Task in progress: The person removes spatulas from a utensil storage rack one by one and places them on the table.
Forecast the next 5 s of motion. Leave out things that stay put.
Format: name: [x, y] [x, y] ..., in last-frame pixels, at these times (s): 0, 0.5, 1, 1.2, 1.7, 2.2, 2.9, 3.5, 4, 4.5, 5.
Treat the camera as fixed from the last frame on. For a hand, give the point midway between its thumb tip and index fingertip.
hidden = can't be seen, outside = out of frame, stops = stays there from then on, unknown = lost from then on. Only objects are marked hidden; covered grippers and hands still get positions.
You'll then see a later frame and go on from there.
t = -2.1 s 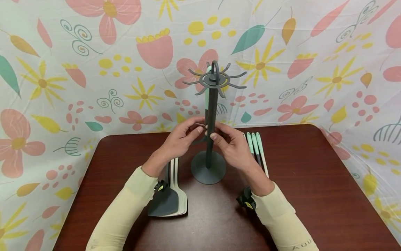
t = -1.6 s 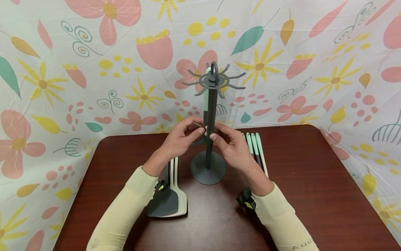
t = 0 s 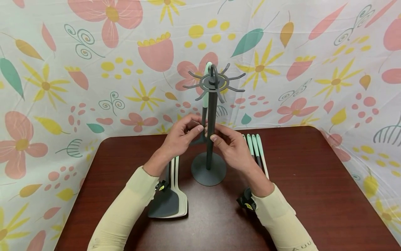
dark gray spatula with mint green handle: [204, 115] [203, 114] [202, 114] [202, 114] [201, 113] [195, 113] [188, 117] [186, 122] [182, 126] [179, 129] [176, 133]
left hand: [210, 125] [210, 124] [208, 123] [208, 123] [207, 122] [202, 122] [196, 128] [193, 132] [190, 135] [186, 139] [184, 142]

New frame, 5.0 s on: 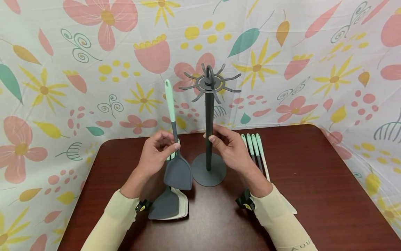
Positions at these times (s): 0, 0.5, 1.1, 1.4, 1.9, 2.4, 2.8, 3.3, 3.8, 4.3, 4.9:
dark gray spatula with mint green handle: [175, 134] [169, 139] [167, 145] [166, 148] [165, 154] [164, 158] [163, 161] [163, 165] [163, 167] [163, 170] [164, 173]
left hand: [183, 143] [178, 146] [175, 151] [173, 153] [172, 159] [171, 163] [170, 165] [171, 166] [170, 169] [170, 172] [171, 174]

